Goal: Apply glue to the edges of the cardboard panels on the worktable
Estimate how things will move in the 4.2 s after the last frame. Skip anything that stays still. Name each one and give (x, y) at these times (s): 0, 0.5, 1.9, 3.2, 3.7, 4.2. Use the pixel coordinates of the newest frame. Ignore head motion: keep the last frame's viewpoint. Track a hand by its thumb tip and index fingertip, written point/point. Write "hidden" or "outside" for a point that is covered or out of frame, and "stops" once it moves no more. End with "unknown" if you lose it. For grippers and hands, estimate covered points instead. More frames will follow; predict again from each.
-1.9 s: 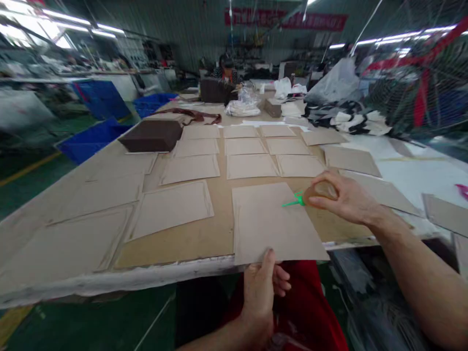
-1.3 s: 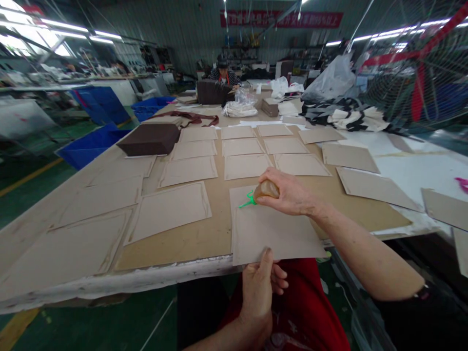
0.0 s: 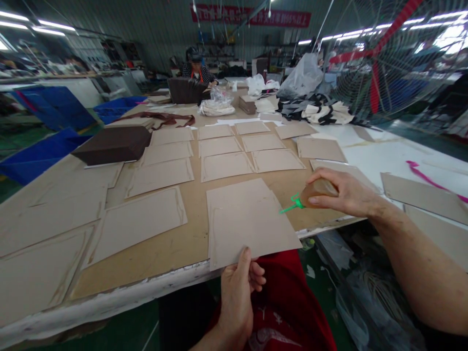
glue bottle with green nozzle: (316, 193) (344, 228) (339, 284) hidden outside (431, 263)
beige cardboard panel: (249, 225) (250, 225) (258, 234) hidden hidden hidden
left hand: (252, 246)/(260, 269) (254, 248)/(258, 265) (264, 259)/(259, 272) unknown
right hand: (305, 198)/(307, 186) (337, 235)/(331, 216) (348, 285)/(316, 249) unknown

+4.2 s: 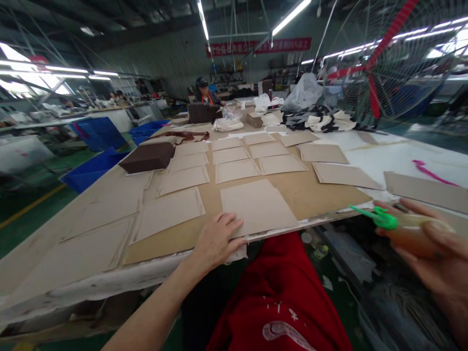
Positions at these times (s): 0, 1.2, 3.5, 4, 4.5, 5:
glue bottle with green nozzle: (411, 234) (322, 234) (255, 216) (259, 226) (259, 223) (252, 192)
beige cardboard panel: (256, 207) (252, 205) hidden (254, 217) (254, 217) (256, 220)
left hand: (244, 239)/(244, 223) (225, 235)/(224, 222) unknown
right hand: (423, 219)/(406, 203) (326, 222)/(314, 216) (249, 231)/(252, 212) (255, 232)/(249, 219) (255, 227)/(249, 215) (247, 197)/(249, 188)

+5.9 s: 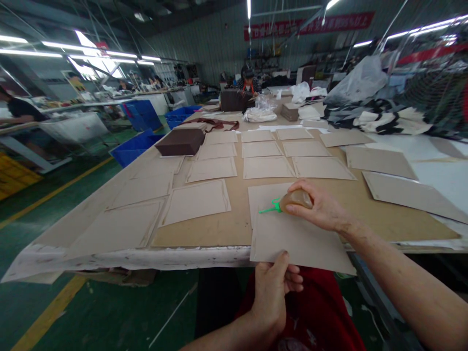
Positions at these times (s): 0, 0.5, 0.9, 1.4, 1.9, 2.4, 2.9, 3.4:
glue bottle with green nozzle: (294, 202) (301, 192) (351, 195) (349, 199) (334, 195) (393, 222) (409, 238) (444, 275)
right hand: (287, 206)/(289, 197) (295, 199)/(296, 189) (338, 200)/(342, 190) (338, 204)/(340, 193) (323, 201)/(325, 189) (380, 229)/(380, 213) (397, 247)/(396, 229) (430, 282)/(432, 258)

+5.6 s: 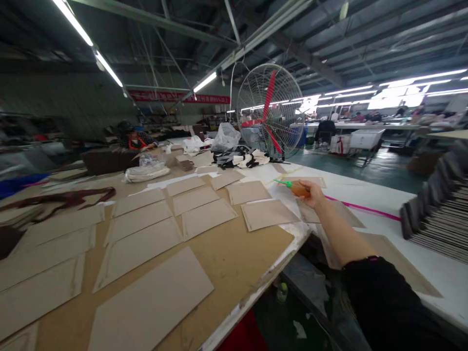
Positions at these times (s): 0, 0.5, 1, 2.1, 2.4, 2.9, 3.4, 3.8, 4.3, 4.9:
glue bottle with green nozzle: (300, 189) (286, 206) (266, 231) (224, 312) (220, 331) (186, 340) (151, 322) outside outside (118, 348)
beige cardboard panel: (310, 182) (259, 206) stops
beige cardboard panel: (150, 302) (150, 302) (163, 296) (129, 328) outside (132, 328) outside outside outside outside

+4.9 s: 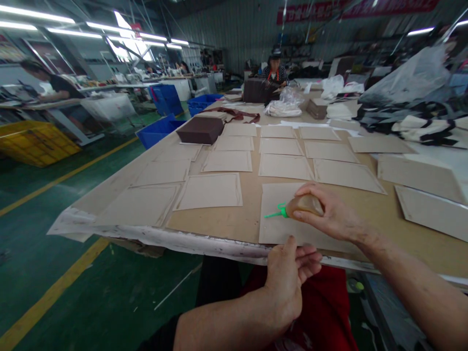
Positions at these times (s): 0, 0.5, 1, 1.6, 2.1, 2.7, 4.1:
glue bottle with green nozzle: (303, 208) (302, 207) (296, 189) (328, 183) (353, 191) (328, 185) (385, 204)
right hand: (294, 212)/(295, 200) (294, 212)/(295, 201) (288, 193)/(291, 184) (318, 189)/(322, 179) (343, 191)/(349, 184) (318, 189)/(322, 180) (376, 206)/(380, 195)

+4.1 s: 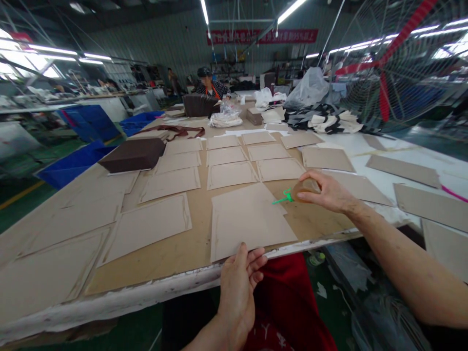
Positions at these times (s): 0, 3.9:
beige cardboard panel: (238, 191) (248, 207)
left hand: (248, 246)/(252, 250) (230, 234)/(224, 218)

